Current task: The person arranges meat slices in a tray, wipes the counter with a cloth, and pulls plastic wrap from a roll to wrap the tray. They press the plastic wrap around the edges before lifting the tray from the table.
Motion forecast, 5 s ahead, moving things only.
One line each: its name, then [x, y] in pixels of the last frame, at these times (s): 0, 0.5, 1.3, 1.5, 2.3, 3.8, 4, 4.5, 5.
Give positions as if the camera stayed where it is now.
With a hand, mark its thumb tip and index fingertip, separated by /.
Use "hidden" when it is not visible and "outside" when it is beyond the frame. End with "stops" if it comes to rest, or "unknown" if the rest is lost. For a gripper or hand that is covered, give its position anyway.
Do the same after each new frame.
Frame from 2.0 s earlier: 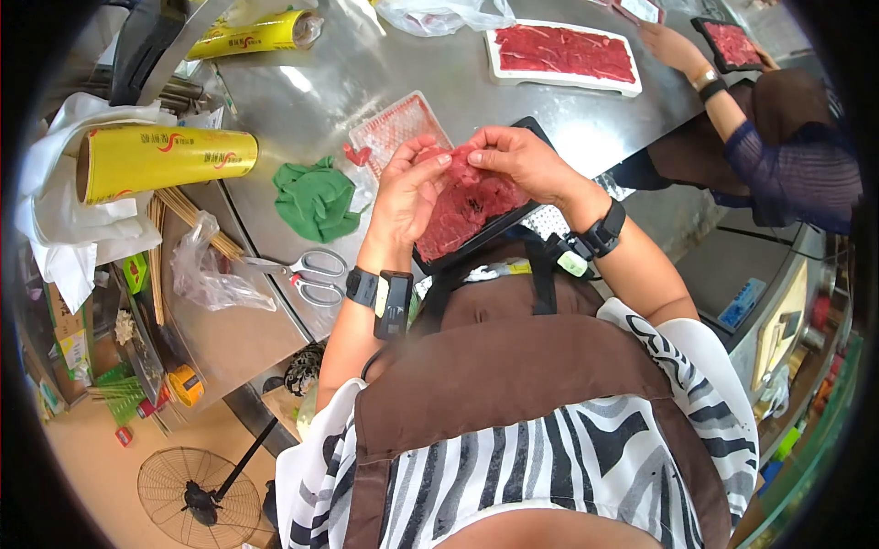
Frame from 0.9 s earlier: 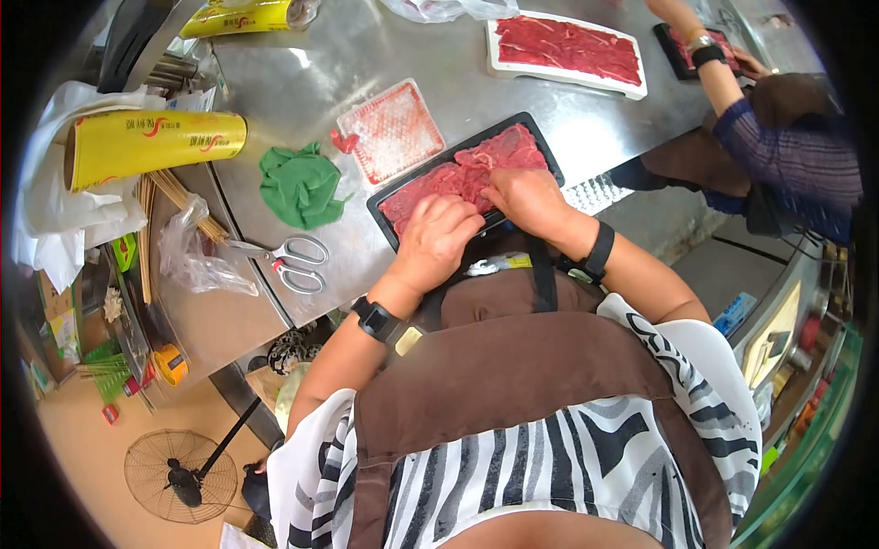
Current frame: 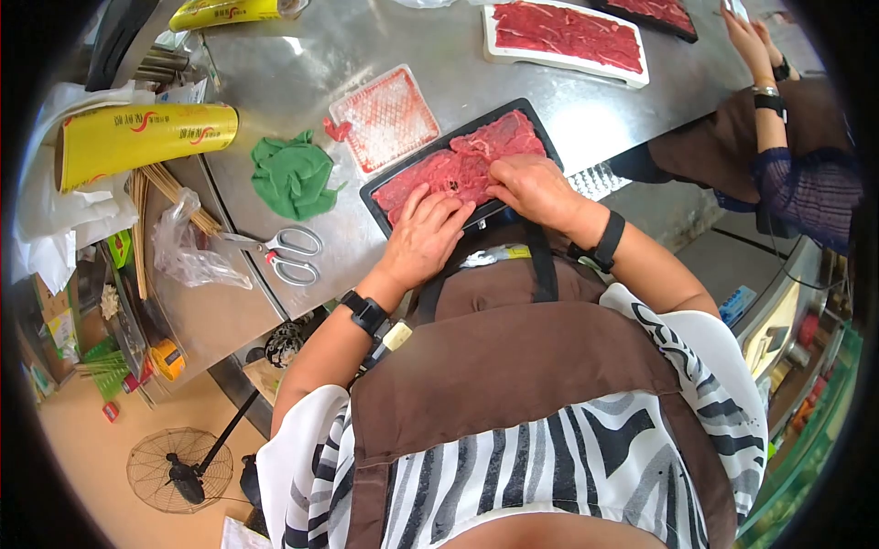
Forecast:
small thin red meat slice: [336, 130] [336, 130] [336, 130] [336, 130] [331, 127] [433, 163] [434, 161] [419, 139] [412, 147]
left hand: [456, 235]/[471, 204] [457, 237]/[467, 203] [448, 238]/[451, 200] [443, 239]/[446, 204] [337, 131]/[332, 128] [419, 169]/[421, 145] [429, 169]/[430, 155] [403, 135]/[415, 134] [387, 139]/[397, 139]
right hand: [493, 189]/[502, 180] [488, 200]/[472, 191] [482, 190]/[459, 182] [478, 196]/[455, 189] [585, 104]/[574, 93] [439, 172]/[428, 151] [442, 165]/[437, 155] [421, 144]/[420, 140] [423, 152]/[421, 143]

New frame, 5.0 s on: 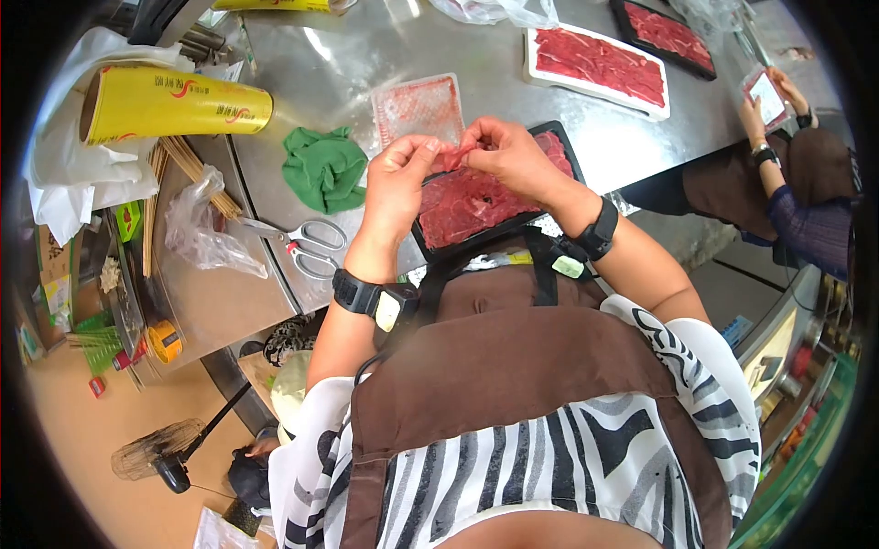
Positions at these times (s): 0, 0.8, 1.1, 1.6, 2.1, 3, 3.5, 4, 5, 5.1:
small thin red meat slice: [455, 154] [471, 157] [486, 177] [461, 200] [477, 177] stops
left hand: [434, 142]/[443, 144] [457, 152]/[457, 148] [467, 177]/[462, 171] [443, 205]/[436, 197] [454, 193]/[445, 190] [472, 230]/[478, 216] [470, 233]/[477, 211] [473, 228]/[482, 204] [461, 222]/[482, 196] [460, 215]/[477, 185]
right hand: [463, 159]/[462, 151] [484, 162]/[480, 155] [504, 181]/[505, 179] [479, 197]/[480, 192] [493, 171]/[497, 172] [494, 196]/[501, 191] [495, 218]/[491, 209] [503, 221]/[497, 211] [510, 221]/[498, 201] [509, 211]/[496, 190]

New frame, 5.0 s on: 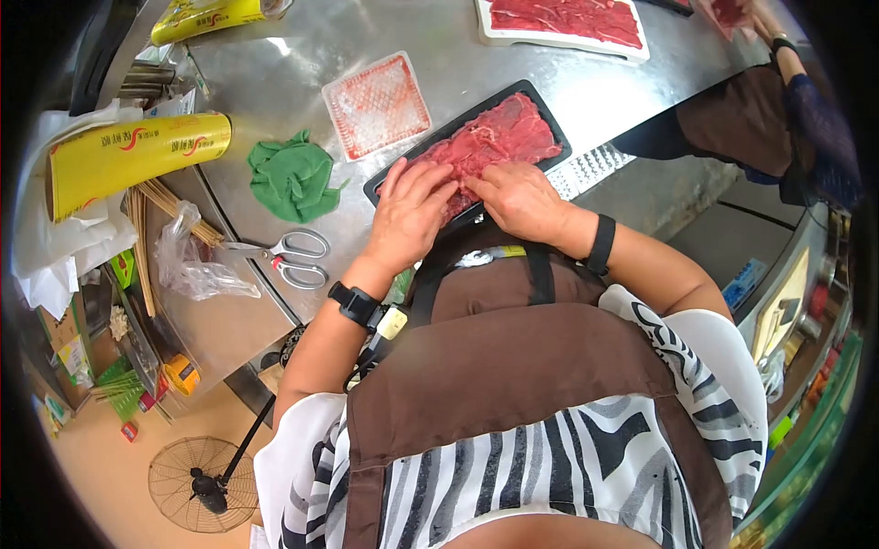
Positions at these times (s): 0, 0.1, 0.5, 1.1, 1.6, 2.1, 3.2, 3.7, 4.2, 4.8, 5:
small thin red meat slice: [460, 154] [460, 154] [460, 151] [428, 175] [421, 212] [419, 212] [413, 224] [415, 221] [408, 221] [410, 211] [410, 211]
left hand: [436, 208]/[453, 178] [434, 202]/[445, 168] [445, 192]/[450, 166] [387, 181]/[392, 160] [407, 225]/[398, 211] [394, 227]/[396, 217] [406, 239]/[390, 220] [415, 242]/[405, 243] [406, 243]/[398, 228] [405, 245]/[396, 215] [411, 244]/[408, 211]
right hand: [490, 198]/[472, 179] [486, 189]/[467, 169] [467, 147]/[473, 135] [421, 173]/[431, 162] [406, 203]/[398, 187] [429, 216]/[424, 212] [402, 217]/[384, 214] [392, 214]/[384, 210] [419, 229]/[412, 226] [443, 242]/[417, 230] [449, 229]/[422, 214]

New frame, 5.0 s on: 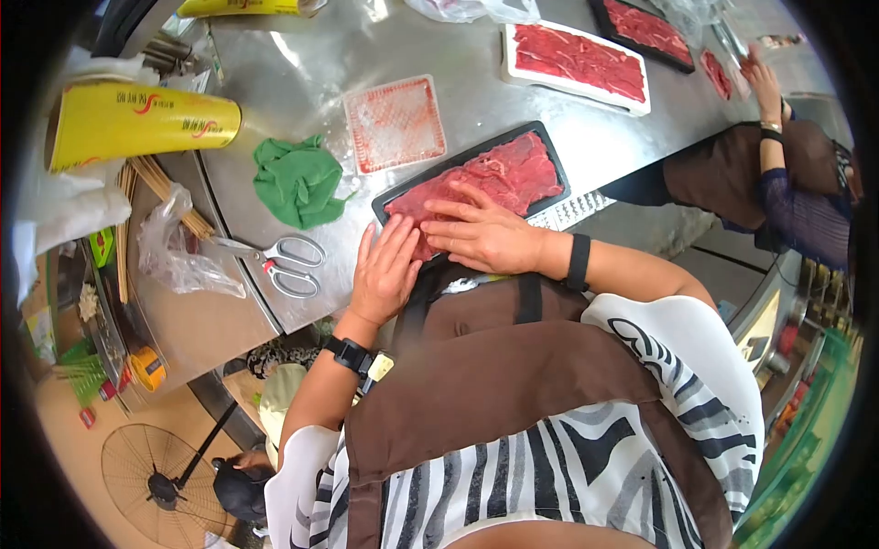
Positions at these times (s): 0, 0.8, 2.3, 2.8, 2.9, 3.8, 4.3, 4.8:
stained white plastic tray: [396, 124] [396, 124] [367, 139] [392, 125] [401, 134] [317, 337] [332, 324] [332, 324]
green cloth: [298, 181] [298, 181] [298, 181] [298, 181] [298, 181] [298, 181] [289, 190] [347, 327]
left hand: [414, 264]/[417, 231] [465, 237]/[465, 188] [339, 383]/[334, 375] [366, 429]/[363, 423] [364, 438]/[362, 433] [370, 443]/[366, 436] [325, 402]/[316, 387] [282, 323]/[312, 283]
right hand: [456, 254]/[433, 236] [492, 215]/[481, 169] [367, 119]/[373, 117] [406, 134]/[411, 132] [416, 155]/[423, 153] [308, 376]/[302, 362] [264, 188]/[269, 170] [313, 375]/[288, 344]

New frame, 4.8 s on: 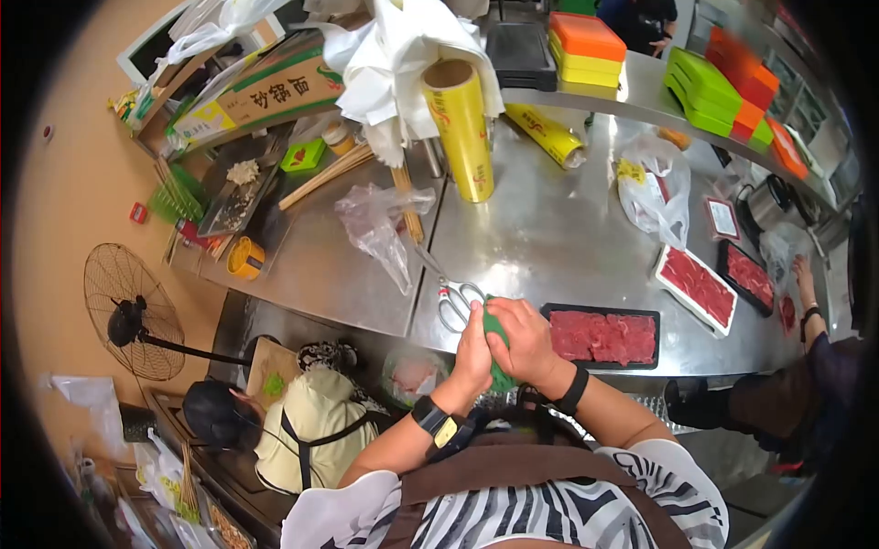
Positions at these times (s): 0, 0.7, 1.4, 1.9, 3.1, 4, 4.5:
green cloth: [496, 343] [512, 267] [494, 214] stops
yellow plastic wrap roll: [544, 133] [544, 133] [552, 137] [538, 146] [536, 158] stops
crumpled clear plastic film: [577, 158] [577, 158] [565, 167] [555, 173] [471, 372] [420, 349] [398, 353]
left hand: [469, 305]/[498, 303] [507, 249]/[509, 244] [511, 276]/[524, 248] [509, 249]/[513, 229] [475, 395]/[469, 372] [339, 467]/[340, 462] [363, 445]/[363, 437]
right hand: [479, 337]/[481, 310] [530, 233]/[522, 234] [555, 148]/[565, 150] [542, 181]/[549, 172] [485, 408]/[467, 383] [418, 361]/[422, 357] [412, 348]/[410, 345]

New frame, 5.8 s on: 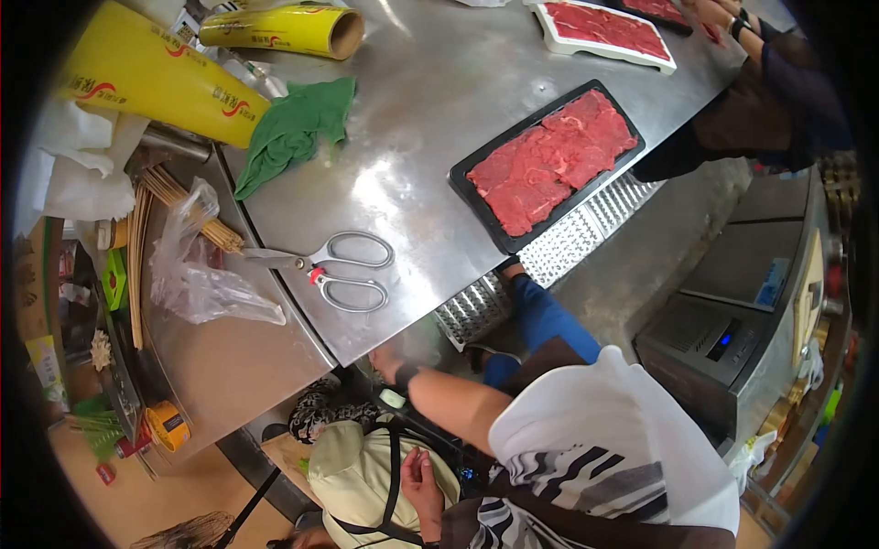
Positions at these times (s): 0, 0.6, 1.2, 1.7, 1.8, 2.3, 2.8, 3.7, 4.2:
black tray of sliced meat: [549, 163] [549, 163] [560, 153] [476, 179] [463, 176] [464, 195] stops
green cloth: [295, 129] [295, 129] [295, 129] [295, 129] [295, 129] [274, 134] [276, 115] stops
yellow plastic wrap roll: [282, 30] [282, 30] [282, 30] [282, 30] [282, 30] [282, 30] [316, 24] [525, 22] [620, 42]
left hand: [425, 462]/[415, 452] [448, 377]/[446, 358] [539, 229]/[492, 170] [430, 221]/[386, 207] [399, 218]/[364, 215] [318, 288]/[288, 267] [290, 271]/[271, 249] [257, 67]/[293, 68] [257, 21]/[355, 12]
right hand: [372, 321]/[372, 316] [556, 290]/[544, 277] [654, 130]/[659, 91] [574, 130]/[573, 128] [562, 108]/[565, 120] [301, 127]/[285, 91] [329, 27]/[362, 17] [716, 18]/[693, 17] [759, 50]/[734, 32]

